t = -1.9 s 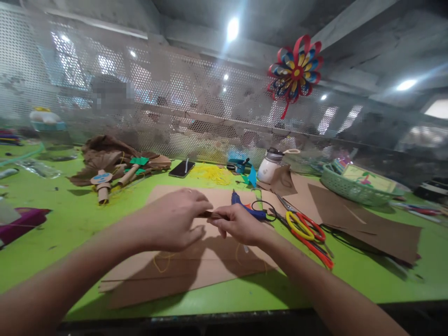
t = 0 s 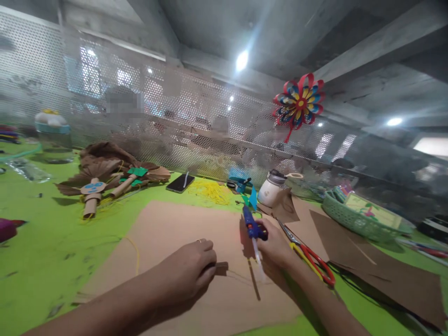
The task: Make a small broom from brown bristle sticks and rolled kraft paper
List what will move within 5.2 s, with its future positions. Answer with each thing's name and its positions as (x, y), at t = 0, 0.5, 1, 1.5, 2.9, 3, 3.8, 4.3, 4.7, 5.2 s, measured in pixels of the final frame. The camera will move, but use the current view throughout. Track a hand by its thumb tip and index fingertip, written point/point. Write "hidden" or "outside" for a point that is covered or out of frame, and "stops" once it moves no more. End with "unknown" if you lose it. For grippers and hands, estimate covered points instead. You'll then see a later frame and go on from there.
folded brown paper bundle with yellow string: (220, 267) (224, 257) (224, 237) (225, 247) (226, 268) (224, 264) (222, 263) (221, 266) (220, 264) (225, 264)
blue hot glue gun: (251, 226) (300, 207) (259, 216) (251, 221) stops
left hand: (219, 265)/(214, 277) (222, 254)/(218, 263) (218, 244)/(217, 252) (221, 249)/(217, 258) (227, 266)/(219, 276) (229, 264)/(221, 275) (220, 265)/(213, 275) (222, 265)/(212, 278) (223, 269)/(214, 278) (220, 260)/(213, 276)
right hand: (254, 237)/(251, 226) (292, 209)/(289, 212) (261, 224)/(258, 214) (234, 263)/(222, 240) (257, 250)/(248, 247) (237, 262)/(228, 253) (233, 268)/(235, 287) (224, 273)/(229, 281) (222, 270)/(226, 279) (238, 249)/(237, 257)

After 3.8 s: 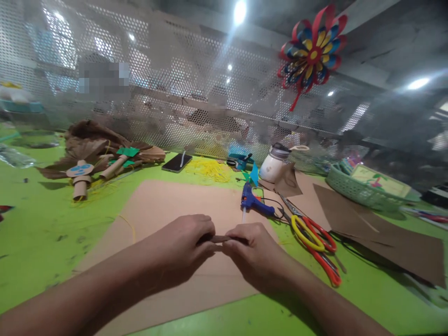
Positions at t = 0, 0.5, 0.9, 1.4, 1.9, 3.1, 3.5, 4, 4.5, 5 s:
right hand: (229, 243)/(231, 261) (220, 248)/(226, 255) (218, 245)/(223, 252) (234, 225)/(234, 233) (241, 213)/(247, 229) (230, 231)/(233, 239) (232, 224)/(237, 240) (231, 233)/(238, 237) (232, 231)/(231, 230) (243, 219)/(232, 206)

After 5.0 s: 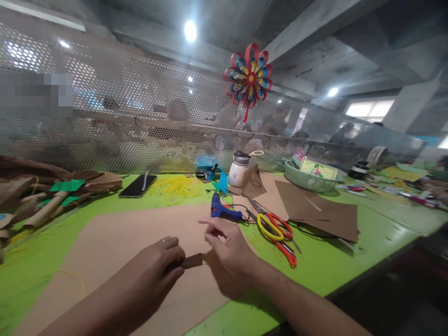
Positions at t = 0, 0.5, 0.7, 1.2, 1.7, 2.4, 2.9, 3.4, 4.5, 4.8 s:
folded brown paper bundle with yellow string: (190, 261) (191, 261) (191, 261) (191, 262) (190, 261) (189, 261) (189, 262) (188, 261) (187, 259) (184, 254)
small tan kraft paper sheet: (270, 193) (270, 193) (270, 193) (270, 193) (270, 193) (270, 193) (269, 188) (269, 185) (215, 287) outside
left hand: (185, 262)/(181, 274) (186, 263)/(183, 272) (186, 262)/(182, 272) (184, 263)/(181, 273) (185, 263)/(185, 271) (181, 263)/(180, 272) (181, 263)/(181, 272) (182, 264)/(180, 272) (181, 259)/(181, 269) (179, 262)/(182, 262)
right hand: (208, 236)/(196, 226) (209, 226)/(212, 240) (227, 212)/(226, 219) (265, 202)/(262, 206) (270, 202)/(270, 199) (260, 202)/(259, 199) unknown

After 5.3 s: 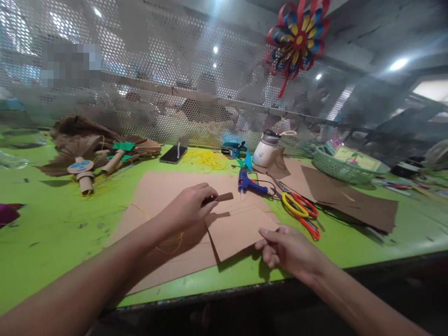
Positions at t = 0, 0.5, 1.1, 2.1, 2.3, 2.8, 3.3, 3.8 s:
folded brown paper bundle with yellow string: (221, 198) (220, 218) (217, 217) (214, 218) (207, 218) (201, 226) (203, 221) (208, 216)
small tan kraft paper sheet: (240, 225) (233, 219) (227, 223) stops
left hand: (217, 201)/(218, 203) (216, 219)/(214, 222) (213, 217)/(210, 222) (207, 216)/(207, 221) (203, 218)/(201, 223) (201, 224)/(199, 231) (202, 218)/(198, 226) (207, 216)/(205, 221)
right hand: (255, 229)/(258, 245) (249, 235)/(249, 253) (250, 186)/(249, 181) (251, 180)/(249, 173) (243, 190)/(240, 187) (234, 234)/(230, 227) (243, 196)/(239, 195) (248, 184)/(247, 180)

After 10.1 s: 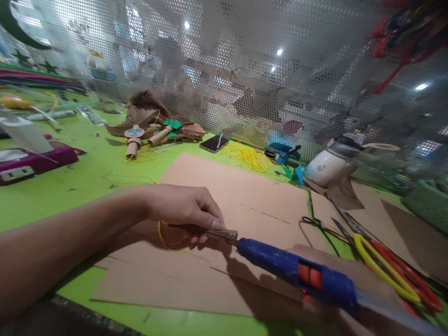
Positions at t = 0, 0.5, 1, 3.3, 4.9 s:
folded brown paper bundle with yellow string: (214, 231) (212, 233) (213, 233) (239, 218) (248, 216)
left hand: (230, 234)/(211, 250) (229, 233)/(211, 250) (230, 234)/(217, 252) (230, 216)/(225, 224) (242, 227)/(234, 232)

